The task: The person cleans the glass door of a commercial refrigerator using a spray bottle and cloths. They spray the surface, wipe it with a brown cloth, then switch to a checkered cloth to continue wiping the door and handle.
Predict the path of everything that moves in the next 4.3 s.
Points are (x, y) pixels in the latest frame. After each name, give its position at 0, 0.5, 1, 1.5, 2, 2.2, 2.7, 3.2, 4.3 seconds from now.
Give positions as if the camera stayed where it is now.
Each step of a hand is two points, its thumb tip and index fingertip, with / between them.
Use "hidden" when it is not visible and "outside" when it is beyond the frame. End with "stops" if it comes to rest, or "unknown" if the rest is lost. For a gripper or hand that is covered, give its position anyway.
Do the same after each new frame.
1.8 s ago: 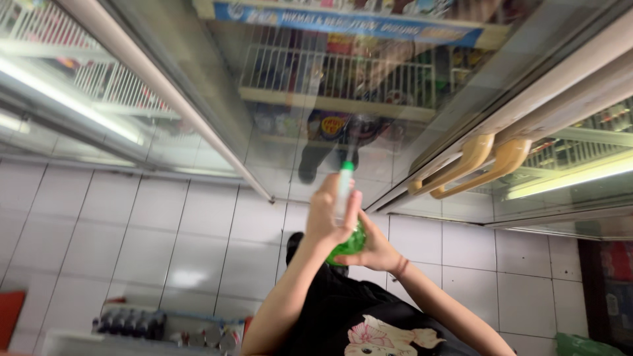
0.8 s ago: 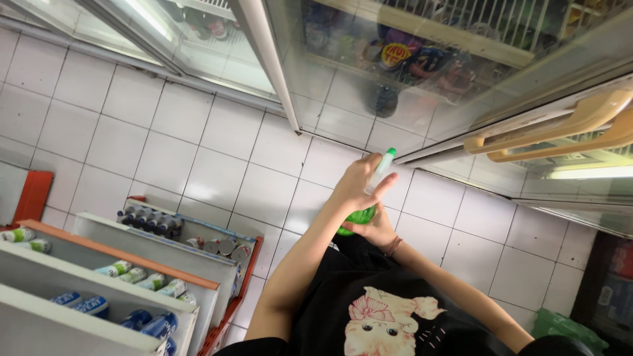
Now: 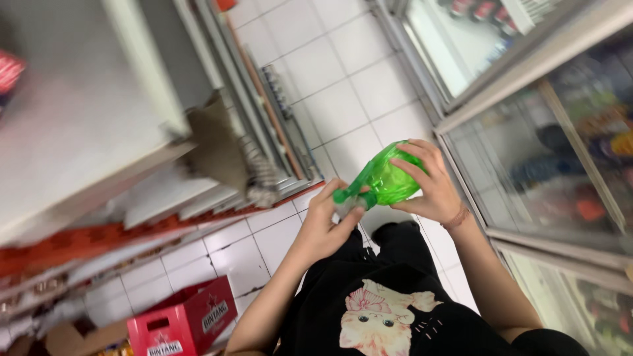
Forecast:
green spray bottle: (386, 180) (187, 231) (140, 216) (152, 198) (153, 196) (153, 196) (153, 196) (153, 196) hidden
brown cloth: (213, 146) (213, 146) (213, 146) (213, 146) (218, 166) (196, 183) (206, 263) (324, 227) outside
left hand: (360, 209)/(364, 190) (187, 286)/(190, 269) (187, 238)/(171, 227) (199, 214)/(218, 205) (250, 199)/(240, 196) (224, 211)/(218, 210) (225, 260)/(214, 259) (321, 225)/(313, 220) outside
right hand: (392, 203)/(391, 161) (287, 177)/(288, 158) (251, 188)/(243, 171) (256, 185)/(250, 155) (254, 186)/(244, 159) (251, 186)/(240, 160) (247, 197)/(237, 160) (339, 202)/(329, 192) outside

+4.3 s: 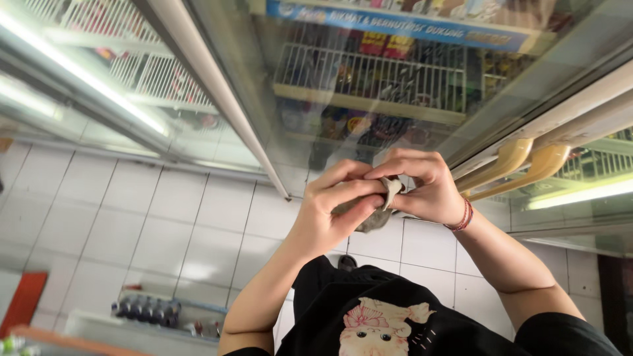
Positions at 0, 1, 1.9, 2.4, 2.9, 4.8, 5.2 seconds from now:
brown cloth: (376, 206) (293, 24) outside hidden hidden hidden outside
left hand: (379, 203)/(380, 191) (223, 22)/outside outside unknown
right hand: (373, 202)/(370, 176) (369, 11)/(402, 2) outside unknown

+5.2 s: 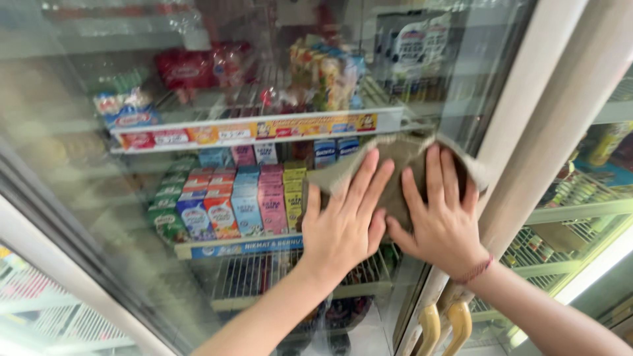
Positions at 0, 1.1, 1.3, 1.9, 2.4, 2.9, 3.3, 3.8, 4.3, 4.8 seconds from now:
brown cloth: (396, 178) (154, 114) (127, 126) (74, 163) (186, 338) (208, 217) (245, 306) (293, 259) (320, 308) (381, 229)
right hand: (386, 214)/(405, 163) (154, 122)/(165, 81) (135, 160)/(139, 112) (87, 227)/(89, 186) outside/(190, 331) (203, 258)/(209, 228) (244, 332)/(247, 305) (301, 286)/(301, 261) (333, 329)/(324, 306) (394, 264)/(385, 239)

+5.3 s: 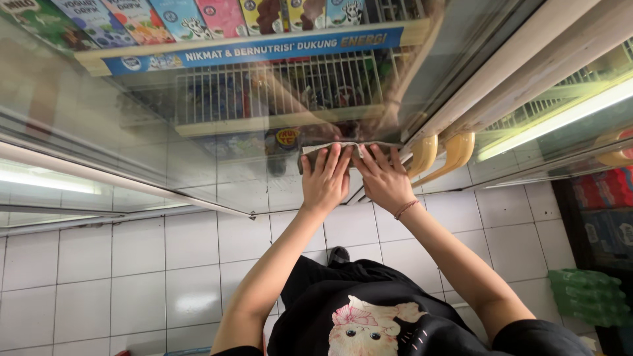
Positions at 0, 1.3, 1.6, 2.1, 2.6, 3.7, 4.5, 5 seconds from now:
brown cloth: (352, 156) (395, 70) (348, 111) (281, 171) (207, 129) (244, 180) (205, 179) (216, 198)
left hand: (348, 163)/(353, 142) (392, 107)/(403, 77) (341, 132)/(348, 113) (284, 180)/(278, 162) (212, 145)/(202, 125) (245, 180)/(218, 173) (216, 170)/(193, 158) (228, 193)/(208, 188)
right hand: (366, 172)/(354, 150) (397, 129)/(410, 89) (349, 142)/(353, 116) (296, 192)/(290, 168) (229, 157)/(228, 133) (283, 216)/(287, 205) (279, 215)/(277, 210) (264, 218)/(260, 215)

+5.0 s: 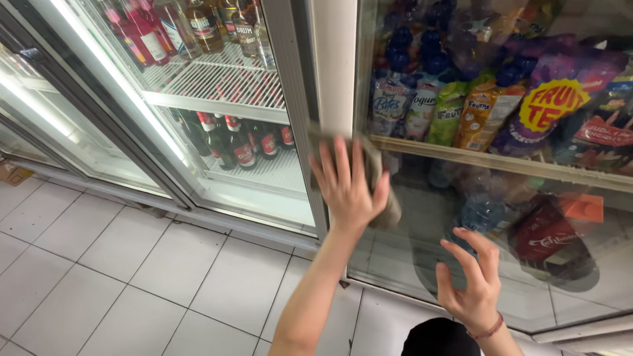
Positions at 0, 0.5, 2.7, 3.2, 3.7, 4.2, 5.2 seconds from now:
brown cloth: (358, 178) (403, 144) outside (624, 319) (491, 316) (570, 245) (440, 233)
left hand: (383, 177)/(356, 148) (441, 155)/(428, 111) outside (605, 325)/outside (503, 335)/(534, 336) (611, 280)/(605, 241) (461, 235)/(427, 214)
right hand: (442, 260)/(445, 243) (529, 287)/(537, 269) (583, 353)/(588, 335) outside/(573, 355) outside outside/(554, 355) (485, 341)/(481, 330)

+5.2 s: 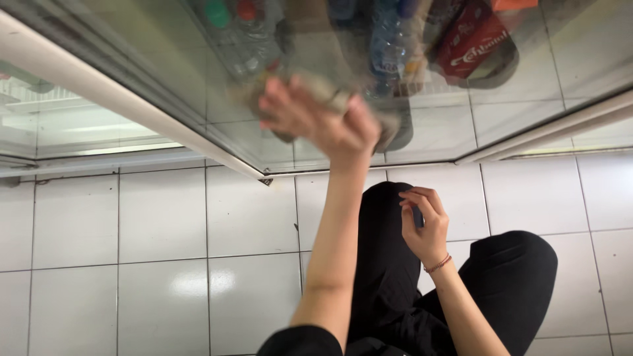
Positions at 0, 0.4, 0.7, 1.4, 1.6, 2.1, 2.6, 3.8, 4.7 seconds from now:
brown cloth: (321, 107) (284, 141) (181, 61) (227, 120) (142, 99) (274, 168) (264, 103) (406, 163) hidden
left hand: (353, 98)/(292, 81) (315, 134)/(268, 127) (283, 30)/outside (278, 124)/(242, 104) (201, 92)/(128, 73) (248, 172)/(241, 170) (318, 122)/(288, 85) (427, 177)/(448, 169) unknown
right hand: (408, 204)/(402, 195) (379, 203)/(371, 195) (368, 199)/(361, 192) (365, 216)/(359, 208) (347, 210)/(340, 203) (377, 229)/(371, 222) (394, 229)/(388, 221) (485, 230)/(483, 219) unknown

